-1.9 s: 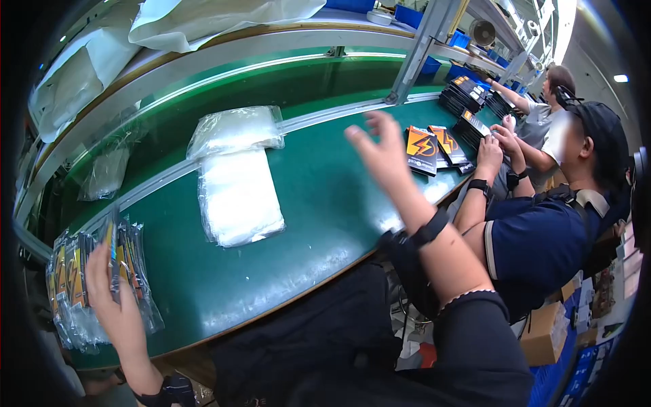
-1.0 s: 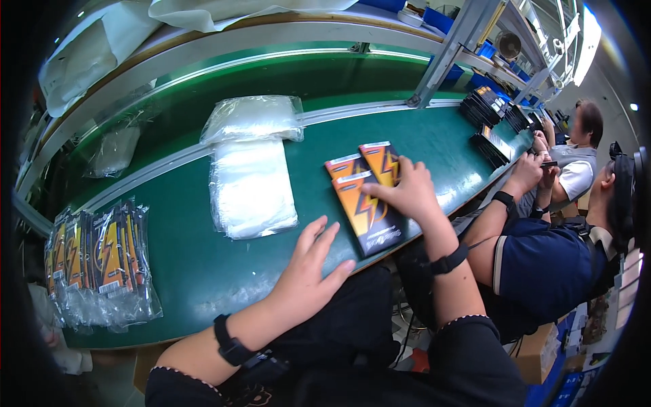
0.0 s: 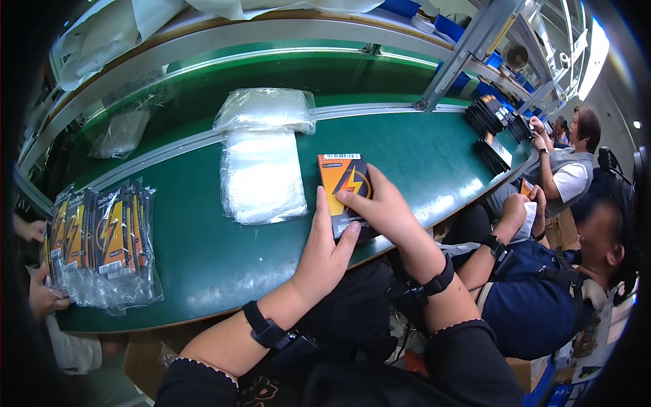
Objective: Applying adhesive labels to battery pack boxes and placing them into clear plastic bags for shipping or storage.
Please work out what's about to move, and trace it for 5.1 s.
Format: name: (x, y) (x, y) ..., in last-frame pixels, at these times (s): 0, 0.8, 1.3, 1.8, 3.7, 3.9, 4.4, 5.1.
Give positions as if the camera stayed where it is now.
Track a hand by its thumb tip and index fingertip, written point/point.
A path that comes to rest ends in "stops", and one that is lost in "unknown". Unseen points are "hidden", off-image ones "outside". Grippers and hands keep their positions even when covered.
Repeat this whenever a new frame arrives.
stack of black and orange battery boxes: (346, 193) (394, 213) (369, 193) (357, 195) stops
black and orange battery box: hidden hidden hidden (369, 180) (281, 226) (286, 221) (249, 234) (110, 204)
clear plastic bag: hidden hidden hidden (266, 176) (254, 174) (259, 179) (229, 205) (111, 201)
left hand: (353, 227)/(322, 190) (371, 254)/(351, 199) (359, 167)/(338, 165) (257, 213)/(262, 198) (235, 205)/(237, 195) (248, 219)/(249, 207) (243, 242)/(250, 220) (111, 245)/(97, 204)
right hand: (341, 195)/(369, 169) (382, 240)/(382, 210) (378, 219)/(342, 219) (365, 187)/(404, 154) (286, 210)/(289, 187) (296, 206)/(300, 198) (274, 286)/(292, 200) (258, 321)/(239, 295)

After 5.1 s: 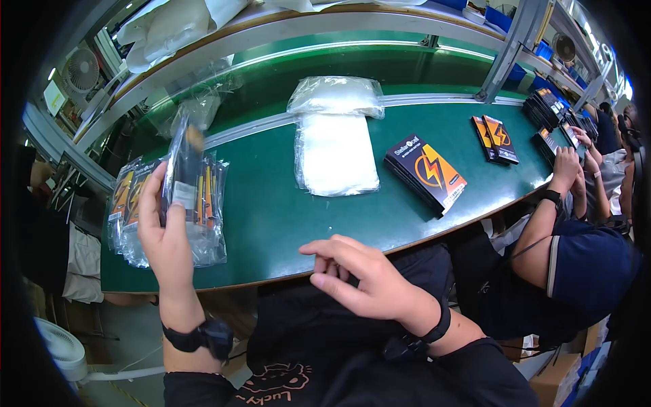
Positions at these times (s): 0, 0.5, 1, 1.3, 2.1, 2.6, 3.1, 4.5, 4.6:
black and orange battery box: (183, 171) (135, 199) stops
black and orange battery box: (429, 172) (429, 172) (429, 172) (429, 172) (418, 160) (349, 236) (359, 211) (203, 184) (178, 191)
clear plastic bag: (184, 168) (135, 210) (135, 210) (135, 210) (135, 210) (135, 210) (135, 210) hidden hidden
clear plastic bag: hidden hidden hidden hidden (339, 152) (338, 159) (341, 165) (202, 188) (177, 202)
pile of bagged battery boxes: (163, 212) (167, 208) (135, 218) (127, 220) stops
left hand: (183, 203)/(172, 166) (263, 208)/(242, 179) (208, 197)/(188, 180) (194, 202)/(176, 186) (319, 188)/(331, 179) (322, 185)/(325, 174) (324, 196)/(328, 189) (234, 198)/(214, 167) (258, 217)/(235, 183)
right hand: (320, 282)/(307, 254) (344, 256)/(335, 251) (361, 256)/(352, 251) (366, 257)/(358, 250) (406, 183)/(429, 149) (357, 208)/(341, 192) (367, 191)/(370, 184) (362, 192)/(363, 175) (378, 170)/(380, 157)

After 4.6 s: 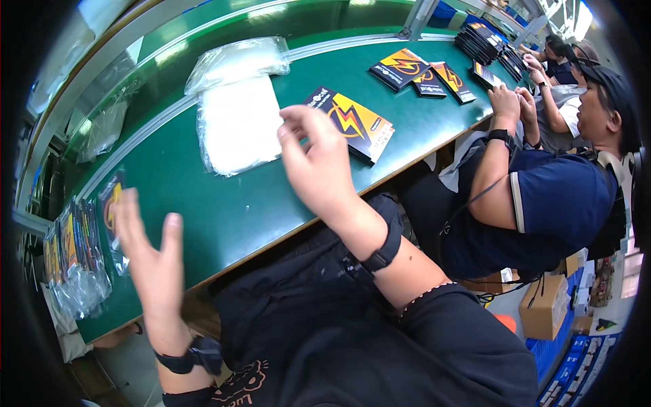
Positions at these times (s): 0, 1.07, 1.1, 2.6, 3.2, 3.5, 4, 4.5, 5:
black and orange battery box: (352, 120) (352, 120) (352, 120) (327, 86) (259, 204) (272, 206) (242, 211) (252, 250) (95, 212)
clear plastic bag: hidden hidden hidden (234, 126) (229, 128) (216, 140) (212, 175) (257, 264) (97, 214)
left hand: (170, 220)/(140, 191) (366, 242)/(346, 263) (367, 243)/(347, 263) (222, 166)/(226, 153) (221, 172)/(226, 166) (223, 183)/(223, 168) (233, 198)/(239, 180) (236, 219)/(271, 216) (105, 224)/(93, 201)
right hand: (283, 130)/(283, 115) (326, 93)/(323, 88) (324, 94)/(320, 91) (329, 108)/(345, 90) (270, 185)/(260, 162) (283, 185)/(280, 162) (263, 206)/(271, 209) (292, 228)/(270, 230) (263, 248)/(236, 228)

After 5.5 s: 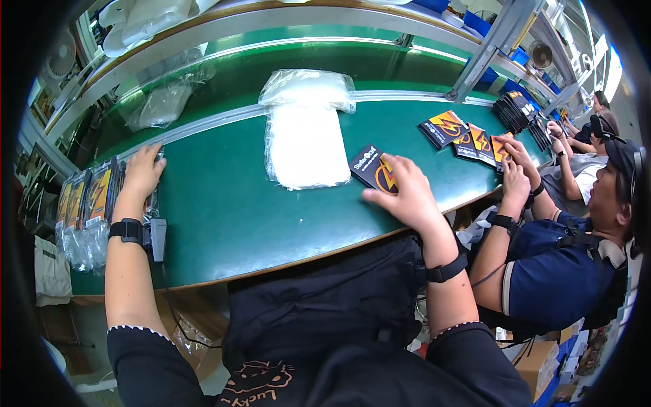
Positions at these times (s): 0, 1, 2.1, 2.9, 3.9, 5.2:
stack of black and orange battery boxes: (380, 175) (335, 232) (304, 194) (341, 212) (138, 189) (138, 189)
clear plastic bag: hidden (305, 148) (296, 166) (328, 229) (140, 203) (140, 203)
small stack of black and orange battery boxes: (444, 129) (444, 129) (444, 129) (444, 129) (411, 139) (400, 165)
left hand: (160, 165)/(158, 144) (287, 181)/(293, 173) (282, 184)/(279, 176) (289, 195)/(324, 204) (207, 201)/(193, 172) outside
right hand: (371, 189)/(389, 155) (350, 206)/(334, 187) (321, 181)/(325, 183) (311, 254)/(289, 252) (397, 139)/(417, 109) (388, 146)/(421, 138)

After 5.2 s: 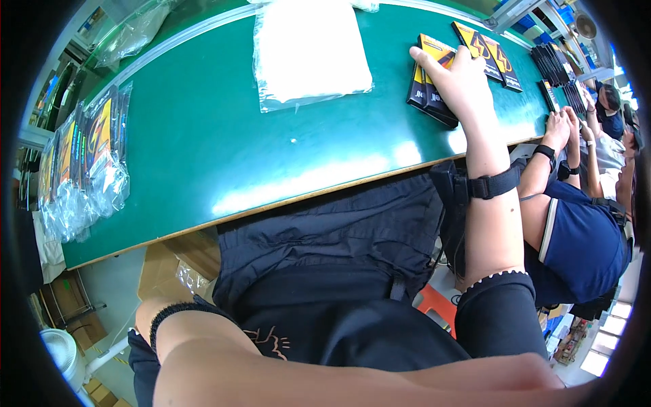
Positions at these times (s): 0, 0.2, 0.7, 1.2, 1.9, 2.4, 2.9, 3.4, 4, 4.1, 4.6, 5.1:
black and orange battery box: (476, 49) (476, 49) (485, 76) (369, 127) (300, 209) (294, 217) (289, 239) (287, 241) (299, 187) (303, 189) (298, 195) (315, 195)
white barcode label: hidden hidden hidden (382, 54) (340, 163) (336, 172) (342, 192) (348, 196) (358, 196) (360, 199) (362, 196) (380, 194)
right hand: (419, 57)/(459, 57) (456, 54)/(459, 35) (474, 90)/(501, 91) (357, 190)/(416, 125) (361, 189)/(365, 166) (360, 200)/(371, 192) (364, 207)/(361, 210) (388, 209)/(378, 193) (359, 186)/(350, 193) (359, 190)/(354, 198) (371, 191)/(365, 194) (394, 192)/(394, 194)

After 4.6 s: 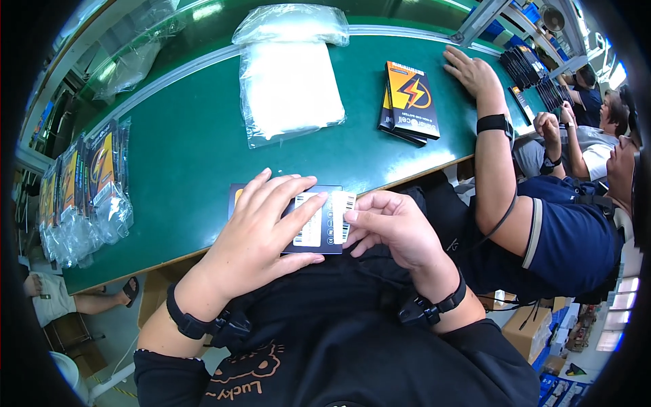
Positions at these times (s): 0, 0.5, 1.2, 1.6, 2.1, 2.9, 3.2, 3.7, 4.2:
black and orange battery box: (287, 218) (301, 217) (311, 204) (316, 198) (317, 196) (317, 196) (308, 193) hidden hidden
white barcode label: (344, 216) (359, 212) (363, 198) (362, 190) (389, 168) (381, 181) (370, 184) hidden hidden
black and orange battery box: hidden hidden hidden (585, 34) (585, 34) (585, 34) (585, 34) (585, 34) (175, 119)
left hand: (314, 260)/(323, 198) (328, 253)/(339, 196) unknown
right hand: (351, 210)/(347, 214) (371, 209)/(371, 211) (373, 187)/(372, 191) (380, 174)/(382, 178) (393, 168)/(394, 168) (384, 175)/(385, 177) (371, 171)/(373, 168) (262, 210)/(227, 181) (183, 216)/(132, 197)

